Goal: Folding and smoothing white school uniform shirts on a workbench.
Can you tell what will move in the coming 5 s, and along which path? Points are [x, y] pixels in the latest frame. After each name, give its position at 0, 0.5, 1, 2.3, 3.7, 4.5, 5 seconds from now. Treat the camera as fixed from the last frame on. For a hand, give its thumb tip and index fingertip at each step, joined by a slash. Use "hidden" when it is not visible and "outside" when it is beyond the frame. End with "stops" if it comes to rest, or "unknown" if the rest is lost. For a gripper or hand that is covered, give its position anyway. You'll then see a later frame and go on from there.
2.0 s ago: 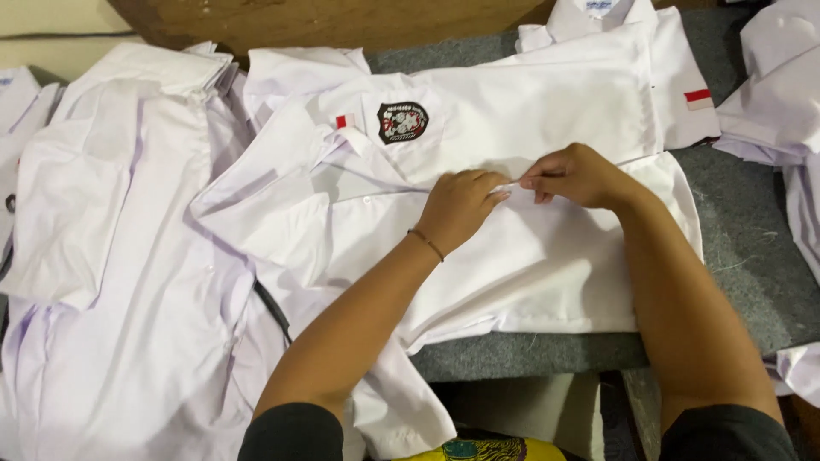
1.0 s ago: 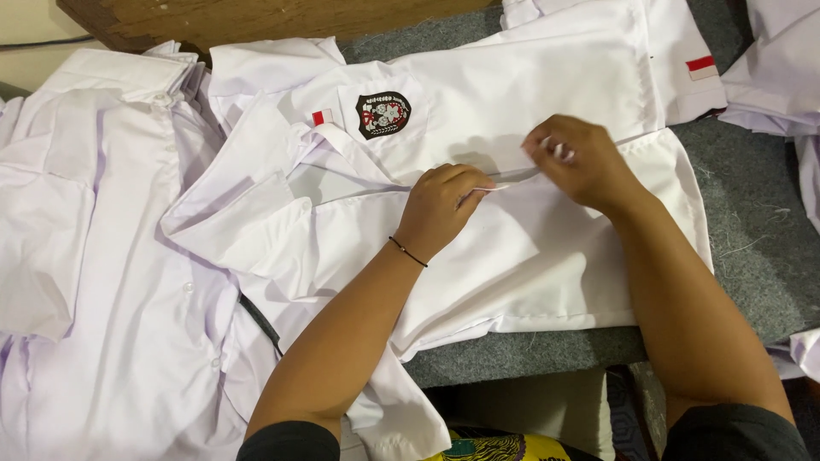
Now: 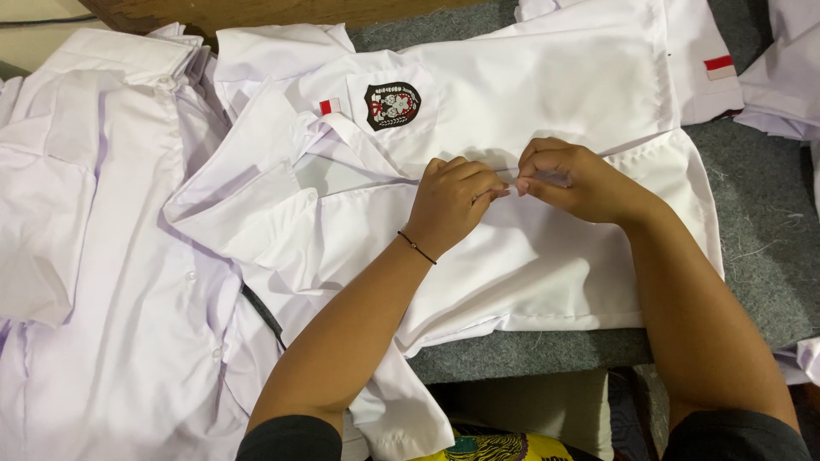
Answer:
left hand: [503, 188]/[498, 192] [492, 188]/[495, 197] [486, 190]/[492, 200] [498, 199]/[498, 191] [501, 225]/[500, 220] [505, 210]/[505, 208] [504, 205]/[499, 200]
right hand: [523, 185]/[522, 192] [508, 182]/[505, 177] [516, 186]/[519, 187] [516, 171]/[512, 168] [523, 199]/[524, 197] [778, 98]/[795, 88] [534, 192]/[526, 175]

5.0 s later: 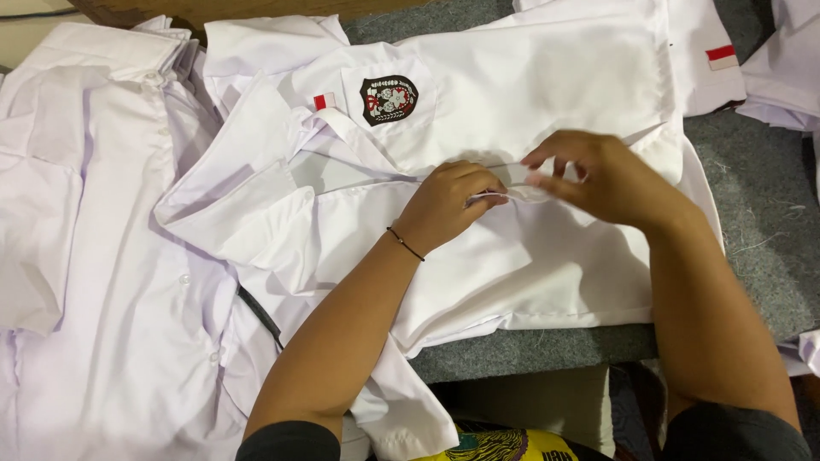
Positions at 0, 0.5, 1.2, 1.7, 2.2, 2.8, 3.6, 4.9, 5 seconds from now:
left hand: [505, 200]/[499, 194] [500, 200]/[498, 196] [489, 190]/[487, 188] [493, 189]/[491, 184] [486, 182]/[489, 180] [491, 191]/[493, 182] [484, 192]/[490, 190] [487, 175]/[489, 139] [487, 175]/[491, 139]
right hand: [536, 187]/[527, 169] [520, 198]/[519, 201] [502, 178]/[497, 180] [507, 183]/[510, 187] [500, 180]/[504, 190] [526, 166]/[525, 173] [723, 87]/[738, 84] [591, 151]/[598, 161] [590, 150]/[597, 160]

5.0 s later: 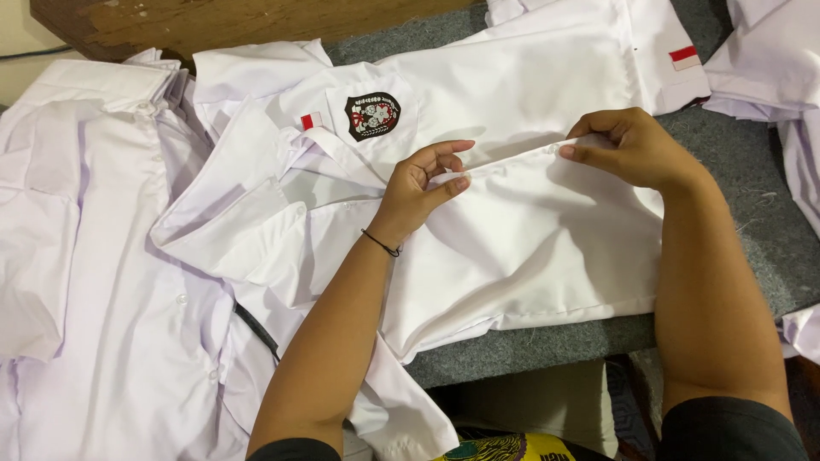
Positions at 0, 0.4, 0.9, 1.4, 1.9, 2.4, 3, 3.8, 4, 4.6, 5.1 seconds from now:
white uniform shirt with black crest patch: [442, 186] [441, 183] [443, 184] [437, 186] [421, 189] [415, 191] [423, 189] [430, 191] [433, 192] [436, 186] [438, 186]
left hand: [467, 180]/[468, 146] [472, 184]/[472, 153] [457, 172]/[458, 143] [339, 215]/[337, 195] [308, 214]/[312, 226] [300, 216]/[314, 224] [303, 214]/[311, 217] [320, 218]/[320, 211] [322, 217]/[323, 209] [328, 216]/[325, 212] [330, 216]/[329, 210]
right hand: [563, 151]/[570, 160] [517, 179]/[514, 169] [706, 59]/[695, 89] [570, 135]/[559, 137] [537, 137]/[530, 139] [328, 241]/[338, 218] [526, 150]/[528, 159] [417, 261]/[420, 248] [425, 260]/[430, 256] [741, 163]/[741, 185] [686, 217]/[676, 212]

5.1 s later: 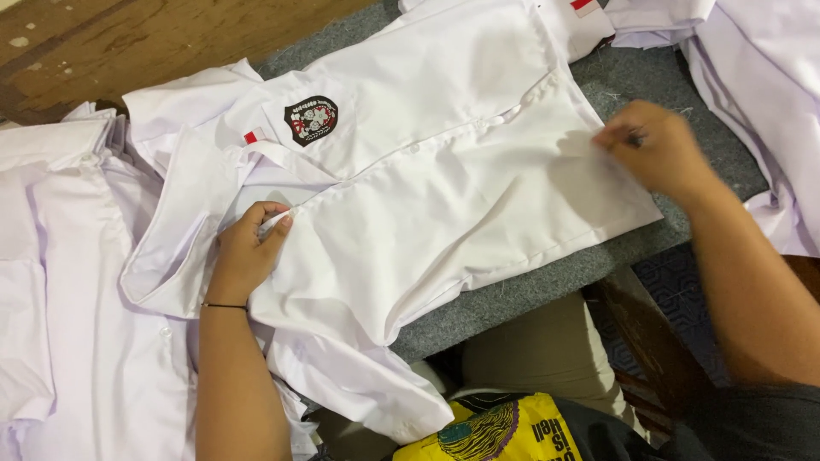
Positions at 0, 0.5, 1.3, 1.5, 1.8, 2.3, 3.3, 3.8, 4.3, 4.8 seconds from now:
right hand: [609, 146]/[600, 143] [579, 125]/[570, 121] [607, 73]/[598, 72] [647, 62]/[647, 89] [628, 66]/[633, 72] [508, 184]/[509, 172] [546, 169]/[538, 163] [499, 237]/[493, 219] [501, 222]/[501, 216] [676, 97]/[671, 125]

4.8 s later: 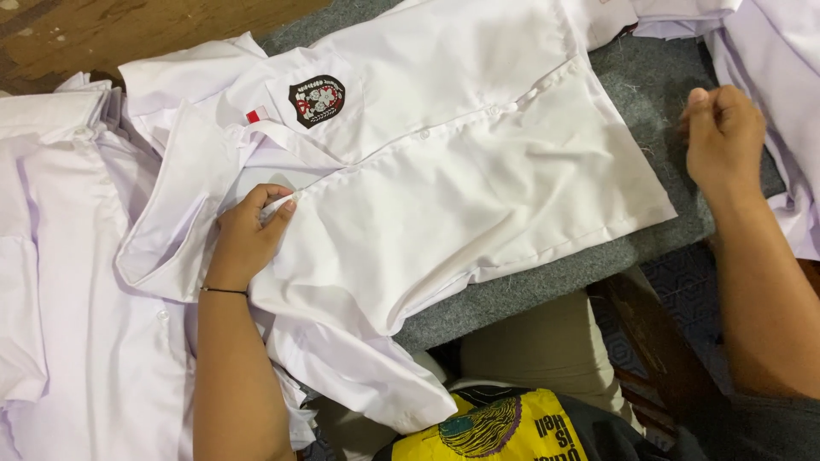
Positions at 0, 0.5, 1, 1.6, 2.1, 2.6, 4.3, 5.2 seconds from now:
white uniform shirt with black crest patch: [389, 155] [391, 153] [398, 154] [395, 153] [402, 153] [386, 173] [335, 199] [343, 197]
left hand: [290, 205]/[288, 200] [292, 204]/[289, 197] [292, 200]/[291, 195] [293, 202]/[292, 198] [297, 217]/[294, 194] [326, 385]/[330, 357] [298, 411]/[289, 412] [271, 435]/[270, 458]
right hand: [701, 91]/[693, 120] [553, 242]/[538, 232] [534, 249]/[537, 243] [721, 123]/[727, 128] [646, 183]/[664, 193] [678, 154]/[692, 162] unknown

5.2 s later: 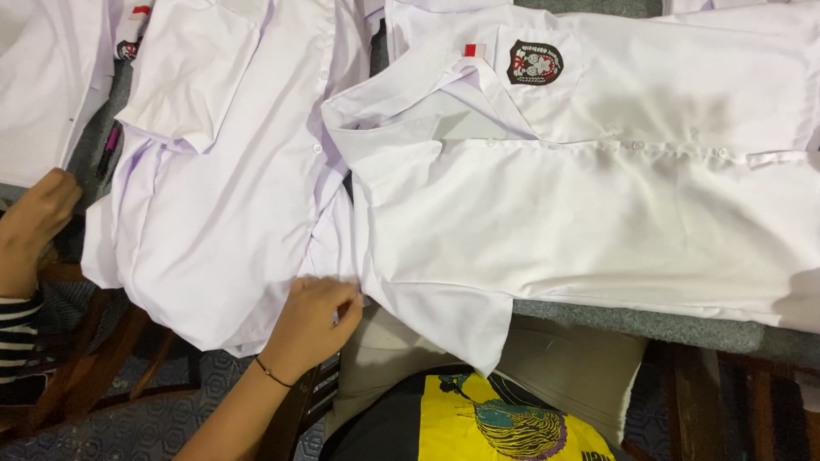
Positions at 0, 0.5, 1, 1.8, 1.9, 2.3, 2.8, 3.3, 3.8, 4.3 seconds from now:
white uniform shirt with black crest patch: [579, 149] [581, 151] [580, 150] [578, 145] [576, 144] [576, 142] [579, 144] [578, 145] [573, 130] [569, 130]
left hand: [362, 301]/[351, 318] [380, 284]/[374, 293] [400, 228]/[398, 206] [385, 127]/[371, 119] [387, 126]/[372, 121] [373, 129]/[375, 126] [378, 131]/[374, 126] [423, 63]/outside [414, 45]/[419, 38] [410, 53]/[408, 28]

